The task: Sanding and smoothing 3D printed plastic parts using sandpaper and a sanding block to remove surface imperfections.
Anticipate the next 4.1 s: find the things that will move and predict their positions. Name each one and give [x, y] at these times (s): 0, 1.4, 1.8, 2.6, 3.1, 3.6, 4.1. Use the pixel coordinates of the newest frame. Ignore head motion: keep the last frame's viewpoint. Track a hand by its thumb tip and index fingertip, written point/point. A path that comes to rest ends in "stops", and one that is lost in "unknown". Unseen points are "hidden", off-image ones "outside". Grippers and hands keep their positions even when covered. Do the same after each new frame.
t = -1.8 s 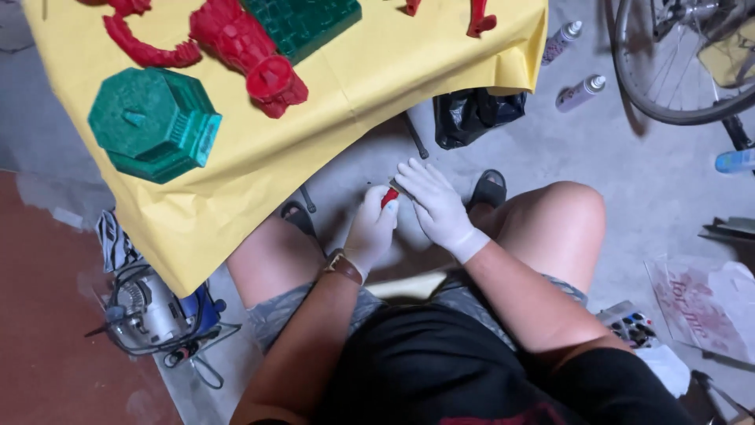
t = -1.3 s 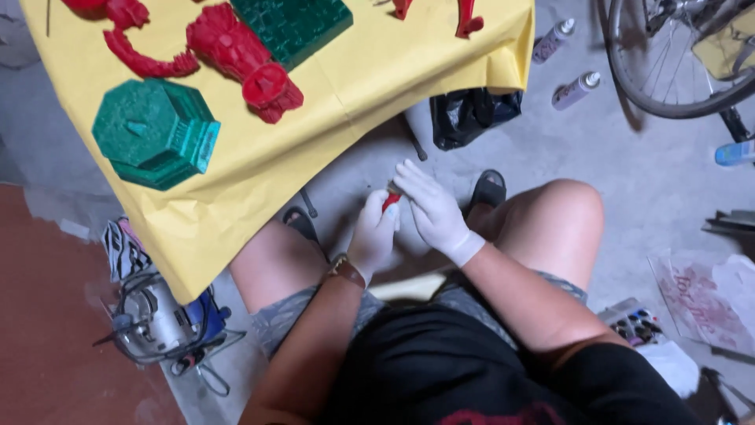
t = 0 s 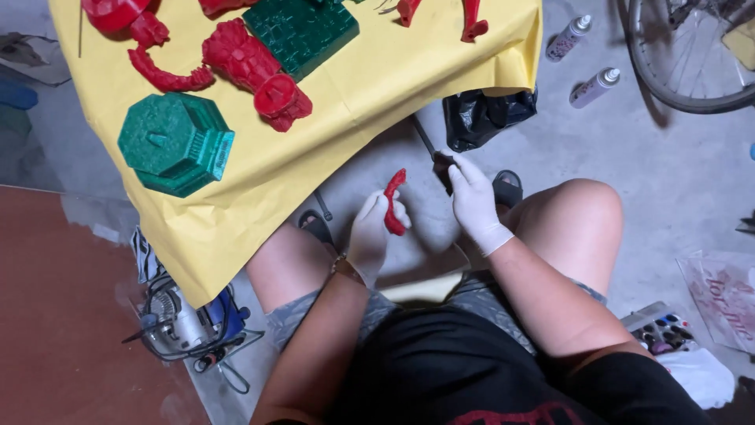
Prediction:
curved red printed arm piece: [392, 203] [385, 214] [390, 204] [417, 210] [422, 211] [413, 225] [378, 198]
dark sandpaper piece: [444, 170] [404, 186] [426, 163] [463, 162] [469, 169] [432, 202] [456, 166]
left hand: [383, 198]/[398, 197] [385, 203]/[401, 205] [386, 199]/[405, 204] [412, 222]/[414, 198] [420, 233]/[415, 204] [424, 231]/[417, 201] [363, 198]/[382, 181]
right hand: [450, 167]/[442, 152] [420, 196]/[401, 178] [439, 175]/[425, 159] [475, 170]/[462, 148] [478, 178]/[465, 154] [445, 227]/[422, 205] [469, 159]/[469, 142]

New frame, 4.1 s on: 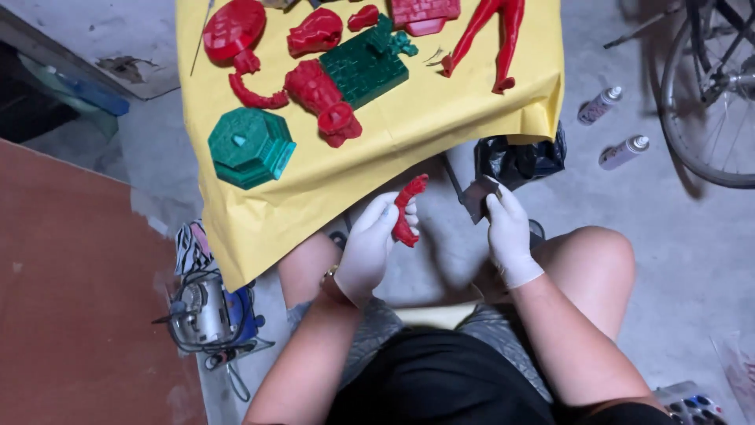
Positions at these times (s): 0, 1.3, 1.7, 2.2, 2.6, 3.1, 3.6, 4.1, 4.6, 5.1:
curved red printed arm piece: [405, 210] [253, 120] [250, 96] [266, 81] [263, 64] hidden hidden hidden [267, 80] [267, 80]
dark sandpaper piece: [478, 198] [468, 207] [463, 209] [454, 210] [452, 212] [451, 211] [458, 208] [457, 197] [462, 201] [441, 210]
rounded red printed torso piece: [315, 33] [315, 33] [315, 33] [315, 33] [315, 33] [315, 33] [326, 21] [356, 39] [411, 211] [420, 213]
left hand: [391, 207]/[410, 196] [243, 131]/[246, 107] [246, 112]/[236, 90] [257, 90]/[257, 76] [249, 78]/[256, 76] [273, 60]/[278, 46] [336, 41]/outside [335, 56]/outside [402, 198]/[403, 191] [431, 222]/[414, 198]
right hand: [491, 193]/[492, 178] [477, 197]/[475, 188] [469, 196]/[466, 188] [461, 198]/[459, 190] [455, 199]/[452, 190] [444, 210]/[450, 195] [454, 194]/[454, 192] [461, 184]/[455, 179] [470, 188]/[471, 183] [438, 201]/[435, 195]

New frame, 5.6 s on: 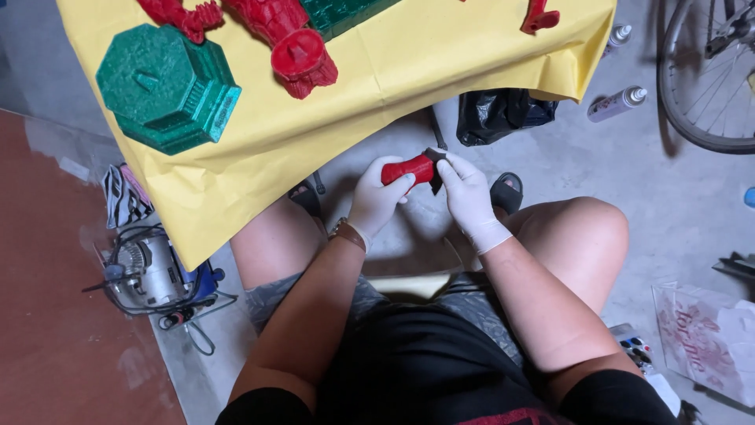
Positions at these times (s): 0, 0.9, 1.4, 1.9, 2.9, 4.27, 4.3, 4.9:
rounded red printed torso piece: [408, 171] [412, 181] [413, 180] [396, 162] [420, 188] [424, 183] [423, 180] [418, 178]
left hand: [413, 174]/[404, 161] [420, 189]/[405, 168] [421, 187]/[408, 169] [402, 163]/[391, 163] [426, 179]/[423, 182] [426, 170]/[423, 176] [429, 172]/[426, 178] [421, 171]/[419, 181]
right hand: [441, 160]/[433, 148] [441, 169]/[444, 162] [439, 165]/[441, 156] [449, 163]/[453, 157] [439, 164]/[440, 152] [442, 157]/[444, 147] [443, 154]/[447, 144] [436, 168]/[431, 156]

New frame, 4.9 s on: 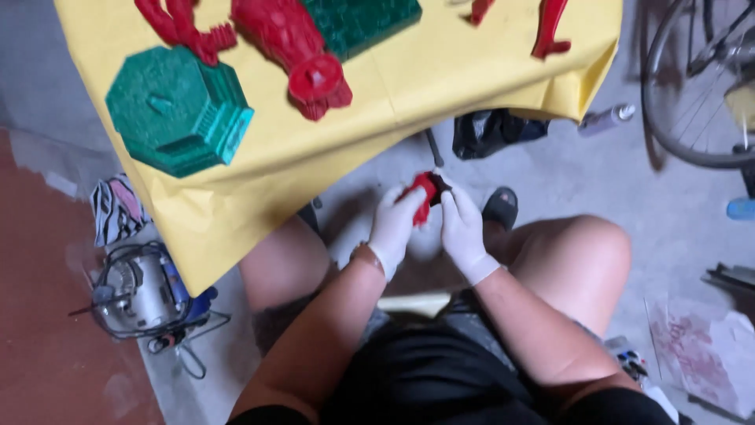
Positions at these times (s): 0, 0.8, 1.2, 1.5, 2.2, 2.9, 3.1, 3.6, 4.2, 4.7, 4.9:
left hand: [424, 189]/[423, 200] [427, 190]/[423, 197] [417, 187]/[416, 195] [421, 183]/[417, 187] [432, 190]/[424, 190] [418, 179]/[418, 176] [418, 181]/[422, 183] [417, 185]/[420, 185] [420, 188]/[413, 186] [417, 188]/[413, 190] [416, 182]/[422, 189]

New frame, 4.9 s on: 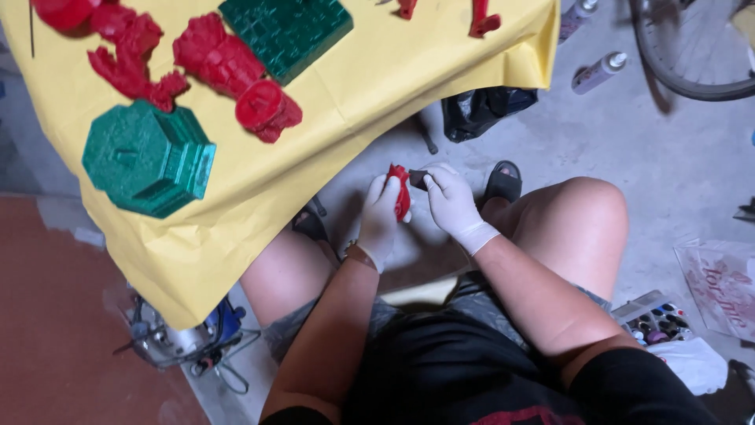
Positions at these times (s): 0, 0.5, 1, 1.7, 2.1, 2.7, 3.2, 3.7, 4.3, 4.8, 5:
dark sandpaper piece: [418, 178] [412, 172] [414, 175] [416, 170] [417, 169] [418, 170] [412, 170] [426, 170] [421, 175] [430, 161] [408, 180]
left hand: [396, 177]/[405, 182] [405, 171]/[404, 166] [399, 179]/[397, 173] [404, 177]/[400, 170] [406, 177]/[405, 171] [406, 173]/[396, 172] [405, 177]/[407, 175] [412, 176]/[407, 168] [405, 181]/[408, 180] [408, 170]/[401, 166] [409, 174]/[401, 173]
right hand: [426, 175]/[416, 176] [419, 178]/[411, 172] [421, 176]/[413, 173] [420, 174]/[416, 176] [424, 173]/[417, 171] [426, 170]/[415, 165] [422, 179]/[411, 176] [429, 170]/[422, 164] [427, 177]/[420, 177] [438, 164]/[428, 156] [420, 182]/[407, 175]

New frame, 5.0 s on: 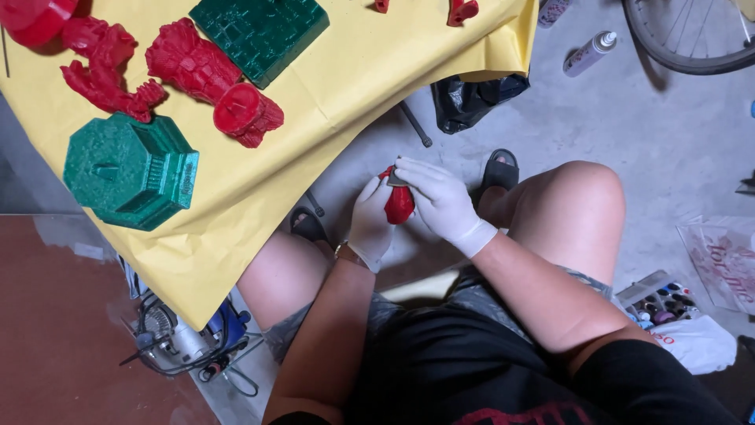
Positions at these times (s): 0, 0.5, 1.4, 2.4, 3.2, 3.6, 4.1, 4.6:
dark sandpaper piece: [398, 178] [420, 162] [404, 184] [427, 163] [410, 170] [411, 176] [402, 177] [401, 175]
left hand: [399, 172]/[392, 171] [394, 169]/[399, 166] [388, 176]/[404, 172] [409, 185]/[422, 172] [395, 175]/[406, 188] [387, 173]/[400, 179] [383, 169]/[395, 178] [384, 169]/[396, 184]
right hand: [410, 179]/[396, 173] [427, 159]/[417, 149] [416, 184]/[401, 181] [441, 161]/[426, 146] [425, 174]/[413, 162] [422, 181]/[410, 164] [416, 186]/[403, 167] [413, 185]/[401, 170]

